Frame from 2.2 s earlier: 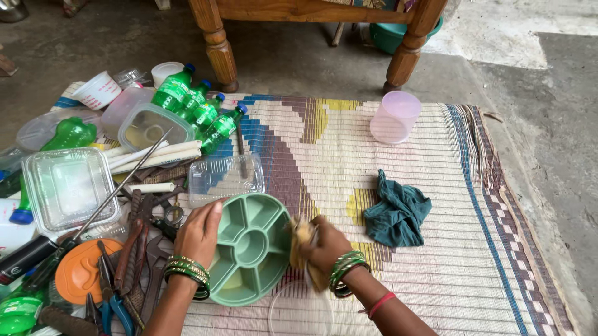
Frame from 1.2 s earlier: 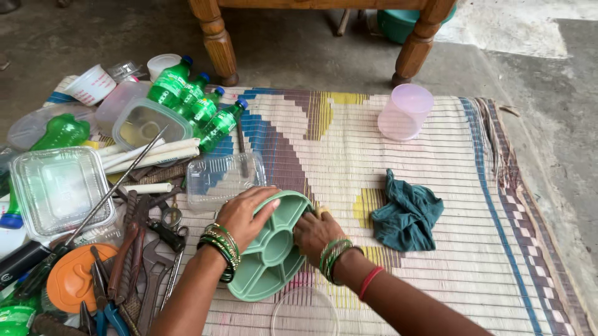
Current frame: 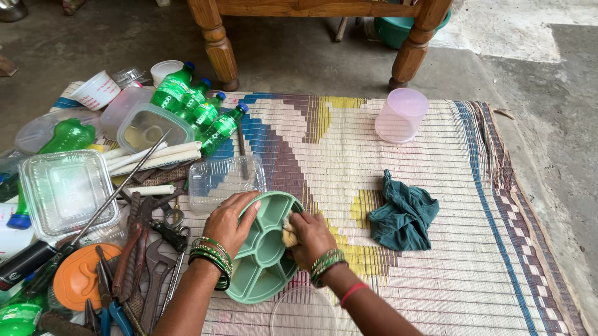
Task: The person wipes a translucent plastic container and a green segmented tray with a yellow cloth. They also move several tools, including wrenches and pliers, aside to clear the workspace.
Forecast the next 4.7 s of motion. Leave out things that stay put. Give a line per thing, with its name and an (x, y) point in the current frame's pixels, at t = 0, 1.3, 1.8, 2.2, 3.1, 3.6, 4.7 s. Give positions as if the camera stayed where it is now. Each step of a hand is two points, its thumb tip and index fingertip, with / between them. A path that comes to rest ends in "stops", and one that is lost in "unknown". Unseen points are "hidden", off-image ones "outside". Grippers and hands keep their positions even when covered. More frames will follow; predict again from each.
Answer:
green segmented round tray: (264, 247) (266, 246) (263, 246) (267, 240) (266, 238) (268, 243) (268, 214)
yellow cloth: (291, 233) (282, 245) (298, 246) (262, 264) (260, 288) (275, 285) (301, 246)
left hand: (258, 202)/(257, 192) (265, 200)/(265, 191) (257, 198)/(258, 189) (255, 197)/(257, 188) (254, 191)/(253, 184) (256, 195)/(255, 186) (251, 177)/(250, 166)
right hand: (290, 251)/(289, 225) (275, 269)/(263, 256) (293, 235)/(292, 216) (277, 286)/(263, 278) (256, 291)/(266, 269) (286, 299)/(273, 276) (306, 259)/(314, 240)

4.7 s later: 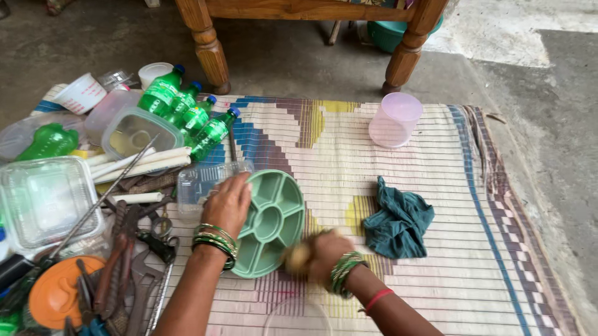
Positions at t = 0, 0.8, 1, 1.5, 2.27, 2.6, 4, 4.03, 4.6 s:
green segmented round tray: (265, 224) (271, 231) (269, 229) (267, 231) (269, 246) (280, 240) (271, 258) (269, 258) (261, 253)
yellow cloth: (299, 256) (303, 241) (309, 257) (295, 241) (273, 180) (344, 221) (296, 201) (293, 203) (306, 228)
left hand: (248, 186)/(246, 175) (260, 192)/(259, 179) (256, 190)/(254, 177) (251, 193)/(250, 179) (264, 214)/(262, 195) (266, 225)/(274, 207) (245, 210)/(270, 218) (243, 209)/(266, 218) (244, 206)/(253, 229)
right hand: (304, 269)/(312, 250) (289, 247)/(289, 239) (303, 258)/(322, 258) (294, 254)/(295, 243) (277, 192)/(289, 186) (341, 201)/(352, 199) (295, 216)/(292, 203) (291, 222)/(288, 206) (321, 221)/(316, 196)

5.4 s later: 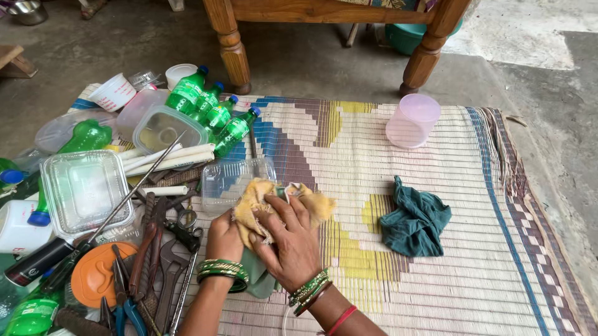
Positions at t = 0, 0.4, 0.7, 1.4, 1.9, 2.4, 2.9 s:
green segmented round tray: (262, 257) (263, 248) (257, 269) (275, 244) (261, 260) (269, 253) (273, 250)
yellow cloth: (269, 205) (313, 230) (283, 213) (314, 214) (284, 216) (297, 205) (307, 230)
left hand: (240, 208)/(252, 210) (230, 212)/(247, 219) (241, 205)/(250, 216) (242, 214)/(254, 214) (244, 201)/(245, 214) (245, 203)/(247, 223) (246, 201)/(247, 216)
right hand: (261, 235)/(262, 213) (322, 215)/(323, 200) (262, 242)/(265, 218) (318, 204)/(322, 204) (277, 231)/(278, 211) (300, 201)/(307, 192) (310, 200)/(311, 210)

